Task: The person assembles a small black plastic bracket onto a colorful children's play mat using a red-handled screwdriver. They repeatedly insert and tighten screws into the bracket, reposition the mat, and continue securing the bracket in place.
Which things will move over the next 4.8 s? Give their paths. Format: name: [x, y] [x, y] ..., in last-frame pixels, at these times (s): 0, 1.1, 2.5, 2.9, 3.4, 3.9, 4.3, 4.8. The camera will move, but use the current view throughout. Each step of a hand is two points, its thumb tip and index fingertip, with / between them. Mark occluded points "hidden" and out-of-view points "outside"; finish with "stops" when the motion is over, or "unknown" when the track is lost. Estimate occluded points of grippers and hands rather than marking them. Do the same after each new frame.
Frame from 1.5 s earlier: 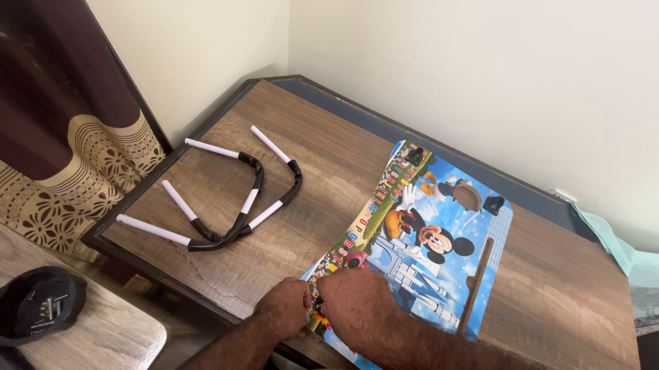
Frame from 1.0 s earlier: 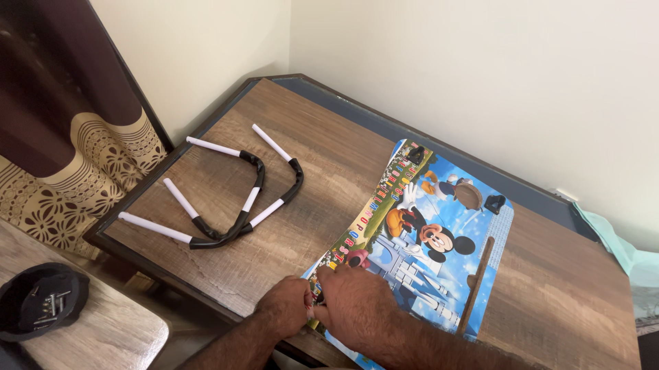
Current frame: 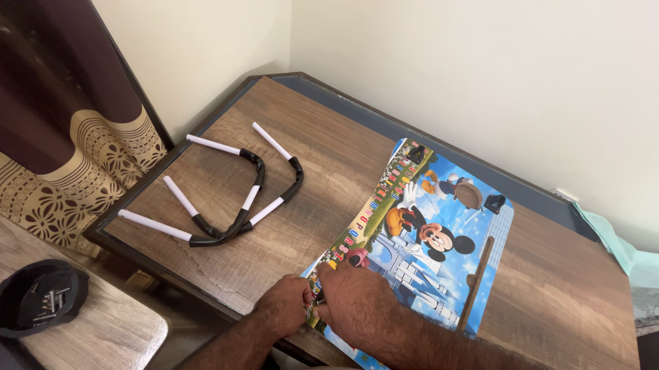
left hand: [299, 312]/[303, 304] [303, 311]/[302, 308] [306, 302]/[308, 301] [315, 312]/[315, 312] [316, 308]/[313, 307] [317, 314]/[313, 304] stops
right hand: [321, 318]/[335, 289] [328, 316]/[341, 306] [317, 301]/[338, 289] [328, 300]/[334, 284] [319, 303]/[342, 295] [342, 306]/[332, 292] [328, 295]/[334, 282] [332, 309]/[332, 291]

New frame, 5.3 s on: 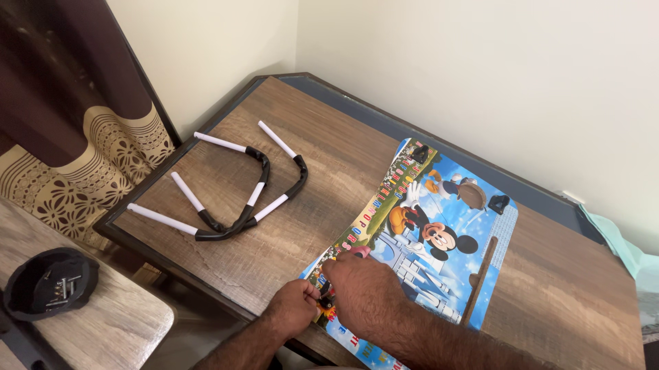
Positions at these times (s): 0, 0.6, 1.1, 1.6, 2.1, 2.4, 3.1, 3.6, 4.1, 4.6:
red-handled screwdriver: hidden hidden hidden hidden [339, 279] [351, 258] [334, 237] [281, 232] [236, 240] [235, 244]
small metal screw: hidden hidden hidden hidden hidden [315, 281] [297, 256] [246, 218] [183, 223] hidden
left hand: [318, 314]/[317, 302] [314, 303]/[317, 300] [312, 313]/[319, 299] [315, 308]/[320, 298] [314, 304]/[320, 295] [321, 287]/[319, 285] [299, 256]/[301, 254] [250, 218]/[249, 218] [186, 227]/[187, 226] [90, 267]/[83, 257]
right hand: [344, 301]/[338, 283] [338, 295]/[337, 281] [330, 300]/[340, 291] [349, 303]/[333, 293] [348, 283]/[343, 262] [354, 261]/[360, 242] [345, 249]/[353, 238] [293, 242]/[301, 234] [253, 249]/[246, 243] [250, 251]/[243, 247]

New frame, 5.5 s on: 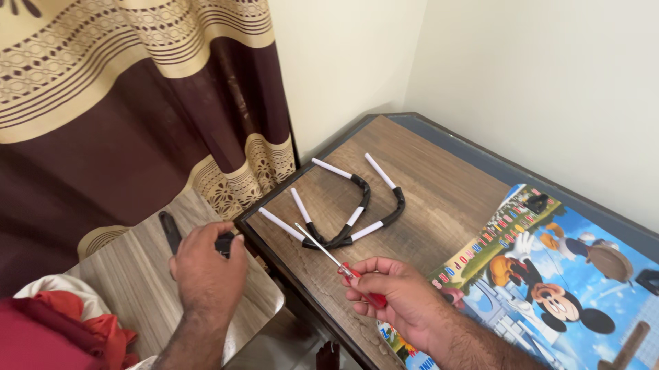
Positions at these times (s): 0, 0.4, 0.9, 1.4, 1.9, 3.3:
red-handled screwdriver: [346, 271] [389, 290] [469, 335] outside outside outside
colorful Mickey Mouse board: [525, 298] [525, 298] [525, 298] [544, 326] [540, 327] [526, 325]
left hand: [240, 242]/[230, 228] [318, 246]/[311, 232] [388, 310]/[383, 288] [402, 360]/[401, 325] [416, 344]/[406, 303] [387, 338]/[406, 306]
right hand: [355, 280]/[353, 274] [395, 308]/[385, 280] [451, 348]/[451, 336] outside outside/[483, 363] outside

